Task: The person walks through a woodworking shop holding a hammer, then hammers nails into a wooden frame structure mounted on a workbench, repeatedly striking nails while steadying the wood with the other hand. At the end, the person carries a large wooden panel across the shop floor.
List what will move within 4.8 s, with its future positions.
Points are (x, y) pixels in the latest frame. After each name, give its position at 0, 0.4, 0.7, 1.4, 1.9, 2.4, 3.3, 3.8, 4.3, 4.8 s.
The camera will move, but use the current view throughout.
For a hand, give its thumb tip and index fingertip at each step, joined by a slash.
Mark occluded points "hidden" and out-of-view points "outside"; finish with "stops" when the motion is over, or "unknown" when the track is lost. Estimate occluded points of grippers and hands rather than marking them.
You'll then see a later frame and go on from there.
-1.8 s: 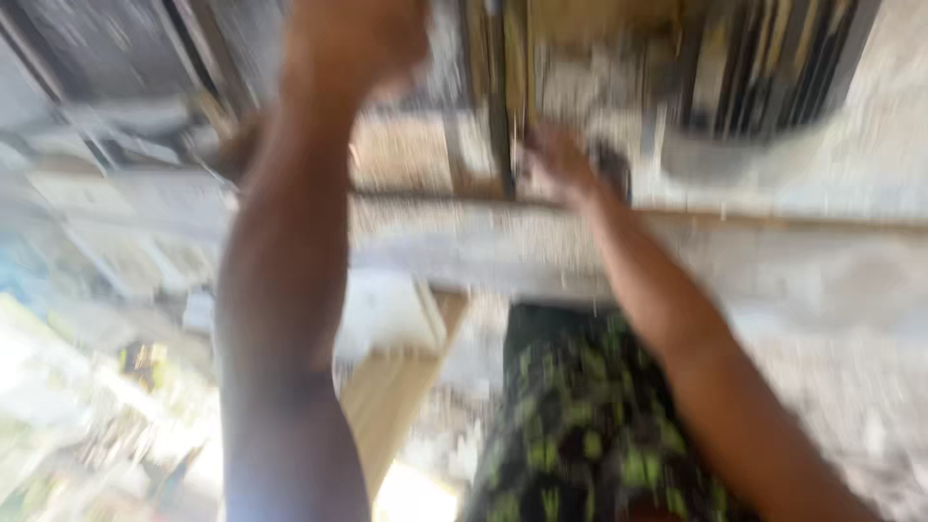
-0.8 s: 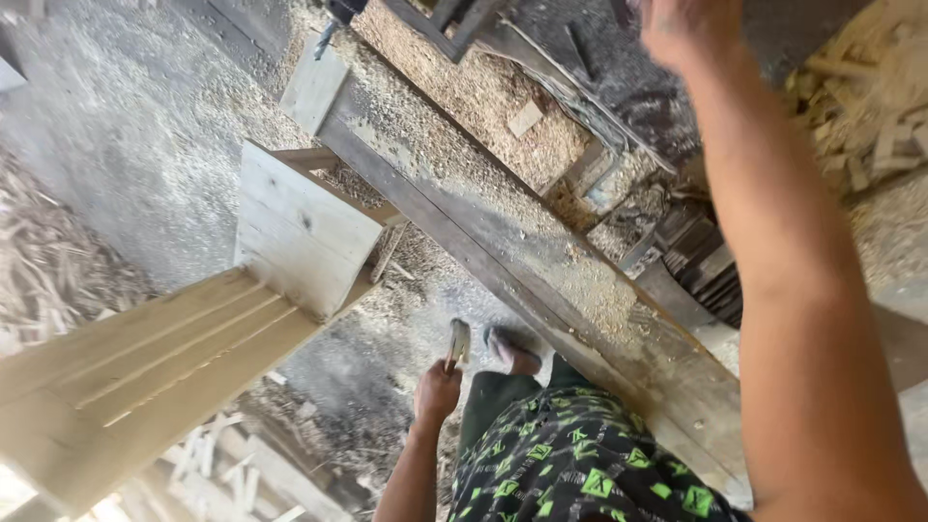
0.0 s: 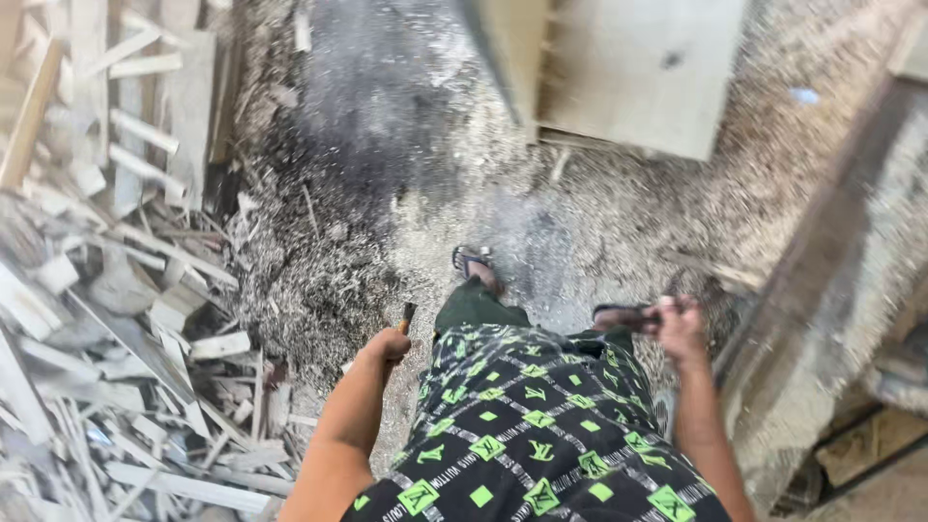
wooden-handled hammer: (403, 331) (346, 264) (305, 202) outside outside outside outside outside outside outside
pointed flat metal file: (624, 309) (517, 165) (461, 84) outside outside outside outside stops
small dark metal tool: (638, 320) (482, 167) (400, 30) outside outside outside outside outside hidden hidden
left hand: (408, 345)/(405, 350) (360, 260)/(359, 270) (322, 190)/(322, 207) outside outside outside outside outside outside outside
right hand: (667, 294)/(670, 294) (469, 166)/(467, 170) (386, 19)/(375, 16) outside outside outside outside outside outside outside

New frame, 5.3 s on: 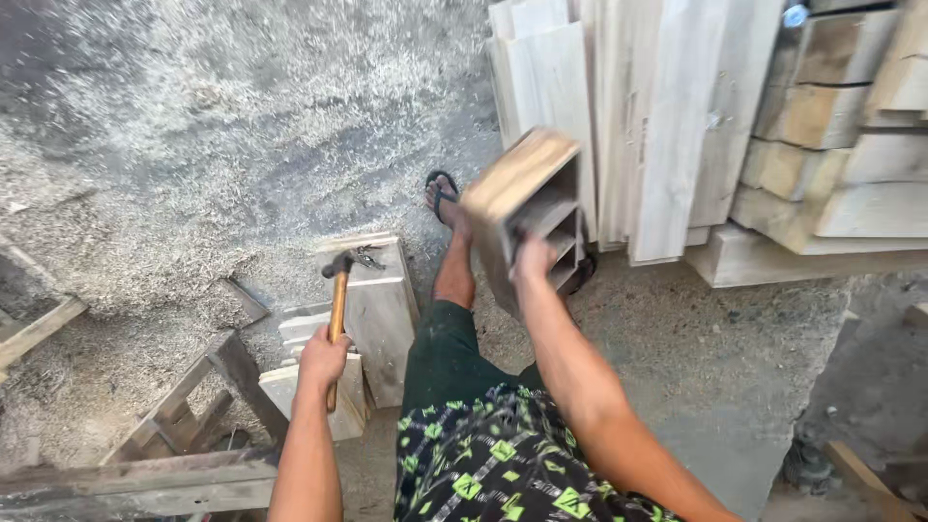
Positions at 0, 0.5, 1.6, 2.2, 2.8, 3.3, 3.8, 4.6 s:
wooden-handled hammer: (336, 319) (411, 274) hidden hidden hidden hidden hidden hidden
wooden nail box with compartments: (528, 218) (567, 158) outside hidden hidden hidden hidden hidden
dark wooden table saw top panel: hidden hidden hidden hidden (163, 394) (163, 394) (163, 394) outside
left hand: (350, 330)/(338, 322) (418, 298)/(409, 279) outside outside outside outside outside outside
right hand: (539, 216)/(537, 221) (556, 92)/(547, 113) outside outside outside outside outside outside

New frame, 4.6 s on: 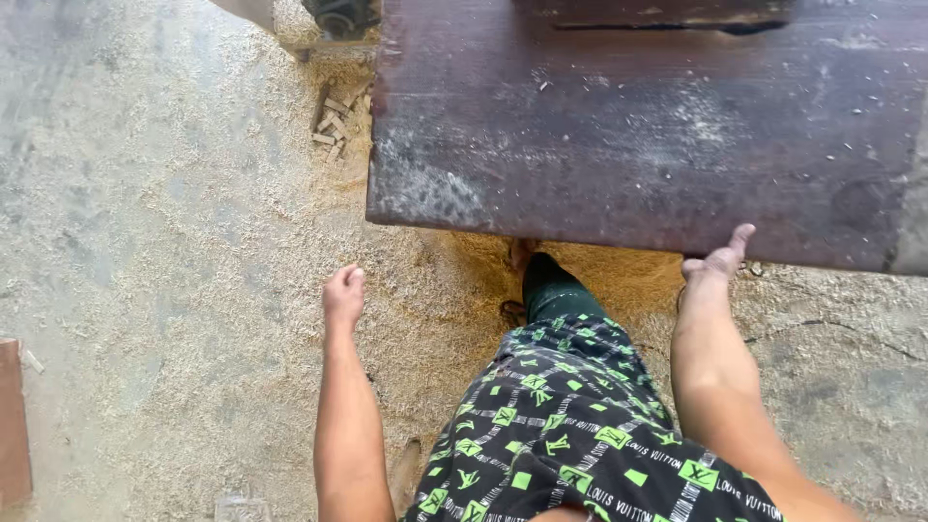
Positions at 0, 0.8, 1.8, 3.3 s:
dark wooden table saw top panel: (652, 130) (659, 110) (646, 98) (685, 121)
left hand: (359, 276)/(357, 269) (376, 145)/(362, 131) (420, 13)/outside outside
right hand: (762, 217)/(726, 206) (774, 252)/(736, 257) (772, 260)/(739, 291) (755, 248)/(724, 246)

